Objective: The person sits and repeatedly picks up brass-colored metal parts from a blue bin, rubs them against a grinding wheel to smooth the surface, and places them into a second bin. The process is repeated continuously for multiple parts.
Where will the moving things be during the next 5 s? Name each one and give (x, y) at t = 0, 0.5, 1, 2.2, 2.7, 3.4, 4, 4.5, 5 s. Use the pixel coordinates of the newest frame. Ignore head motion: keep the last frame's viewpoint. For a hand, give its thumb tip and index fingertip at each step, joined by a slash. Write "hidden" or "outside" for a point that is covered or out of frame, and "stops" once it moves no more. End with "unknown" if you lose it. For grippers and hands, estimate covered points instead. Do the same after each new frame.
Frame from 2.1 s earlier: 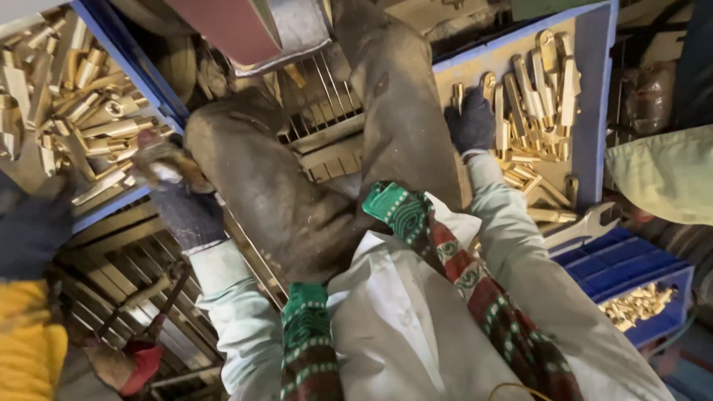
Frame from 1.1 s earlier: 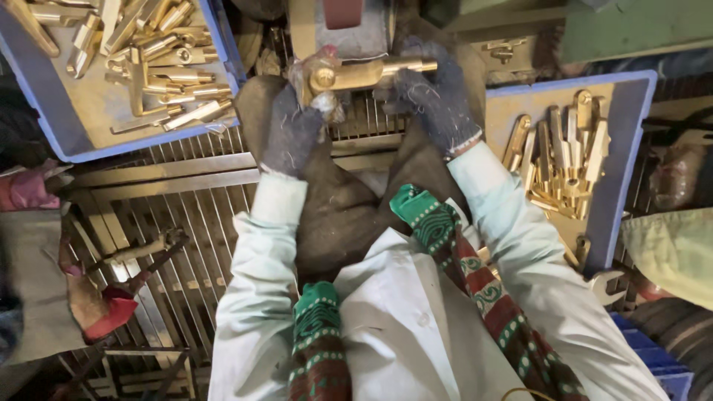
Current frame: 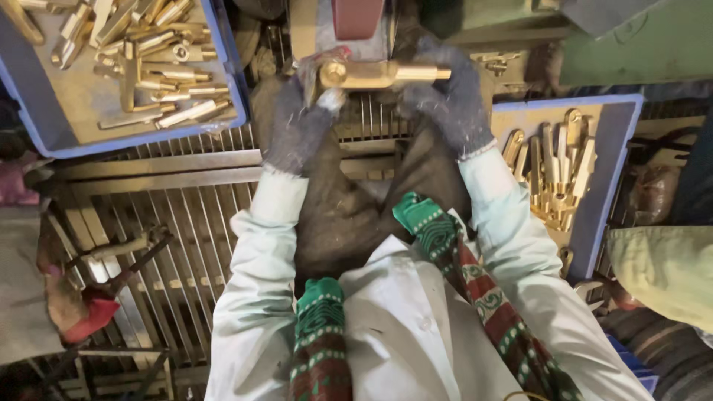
brass bar with eye and threaded end: (382, 75) (350, 50) (343, 51) (375, 60) (366, 57) (381, 63) (407, 65) (396, 70) (391, 68)
worn reddish-brown rag pad: (316, 69) (287, 28) (299, 13) (307, 65) (310, 63) (313, 70) (344, 63) (338, 71) (331, 71)
left hand: (339, 85)/(329, 60) (305, 41)/(279, 14) (309, 25)/(290, 15) (326, 81)/(320, 57) (327, 62)/(328, 65) (337, 81)/(333, 62) (359, 79)/(355, 57) (355, 73)/(350, 72) (345, 77)/(337, 68)
right hand: (408, 90)/(422, 56) (364, 95)/(364, 82) (355, 78)/(353, 74) (406, 72)/(421, 39) (397, 49)/(413, 25) (408, 72)/(423, 43) (438, 79)/(449, 52) (427, 75)/(444, 49) (418, 72)/(433, 46)

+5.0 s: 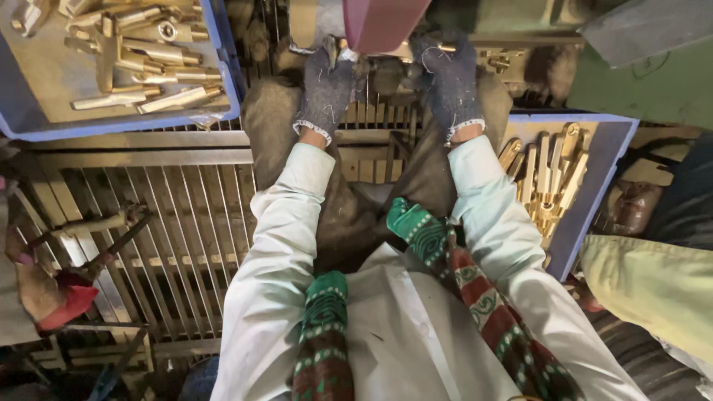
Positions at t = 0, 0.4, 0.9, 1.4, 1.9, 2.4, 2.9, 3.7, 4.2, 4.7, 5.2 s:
brass bar with eye and threaded end: (399, 51) (395, 56) (392, 48) (402, 138) (384, 91) (375, 88) (392, 127) (373, 85) (381, 76) (162, 80) hidden
worn reddish-brown rag pad: (333, 50) (330, 53) (329, 49) (333, 102) (359, 64) (348, 53) (360, 91) (350, 48) (358, 54) (162, 107) (209, 100)
left hand: (348, 58)/(339, 46) (347, 56)/(333, 47) (351, 55)/(346, 48) (356, 128)/(345, 86) (374, 80)/(379, 61) (361, 56)/(364, 53) (382, 116)/(382, 85) (364, 62)/(367, 49) (381, 62)/(373, 56) (120, 81)/(138, 69) (176, 96)/(181, 76)
right hand: (428, 59)/(446, 30) (424, 58)/(438, 29) (421, 50)/(444, 22) (414, 182)/(432, 151) (368, 151)/(377, 95) (369, 127)/(362, 112) (386, 182)/(382, 141) (355, 148)/(367, 104) (378, 98)/(367, 97) (504, 158)/(519, 155) (475, 184)/(492, 186)

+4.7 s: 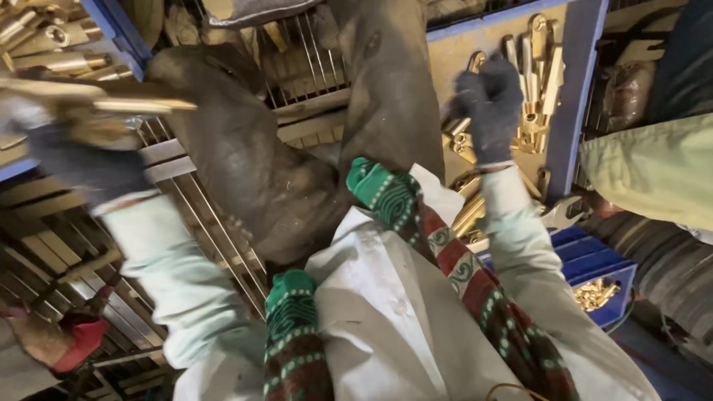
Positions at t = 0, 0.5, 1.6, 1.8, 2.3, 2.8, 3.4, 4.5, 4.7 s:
brass bar with eye and threaded end: (89, 98) hidden (50, 127) stops
brass bar with eye and threaded end: hidden hidden (345, 73) (322, 37) outside outside (269, 3) (264, 7) (315, 61)
worn reddish-brown rag pad: (98, 126) (143, 106) (274, 82) (250, 50) (234, 15) (245, 7) outside outside (227, 57)
left hand: (43, 109)/(59, 92) (106, 110)/(106, 89) (318, 109)/(292, 57) (284, 77)/(269, 40) (259, 8)/(253, 5) (277, 20)/(270, 6) outside (216, 8)/outside (256, 70)/(241, 32)
right hand: (454, 87)/(469, 79) (447, 126)/(465, 123) (387, 35)/(388, 23) (359, 25)/(364, 0) outside outside (297, 46)/(297, 22) (299, 52)/(307, 17) (349, 78)/(357, 20)

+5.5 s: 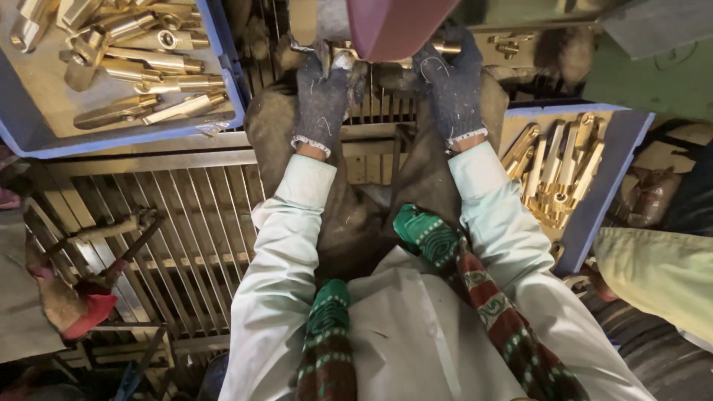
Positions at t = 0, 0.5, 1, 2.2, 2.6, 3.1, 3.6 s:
brass bar with eye and threaded end: (392, 56) (412, 129) (393, 56) (416, 92) (450, 111) (422, 69) (425, 61)
worn reddish-brown rag pad: (324, 56) (330, 114) (315, 70) (333, 89) (375, 108) (358, 67) (353, 60)
left hand: (346, 59)/(341, 52) (361, 147)/(346, 102) (344, 83)/(340, 57) (356, 114)/(349, 74) (401, 135)/(404, 87) (379, 69)/(374, 68) (370, 68)/(368, 66)
right hand: (426, 63)/(451, 33) (437, 146)/(464, 105) (429, 76)/(457, 30) (443, 112)/(468, 67) (476, 113)/(497, 85) (454, 73)/(465, 52) (458, 69)/(485, 36)

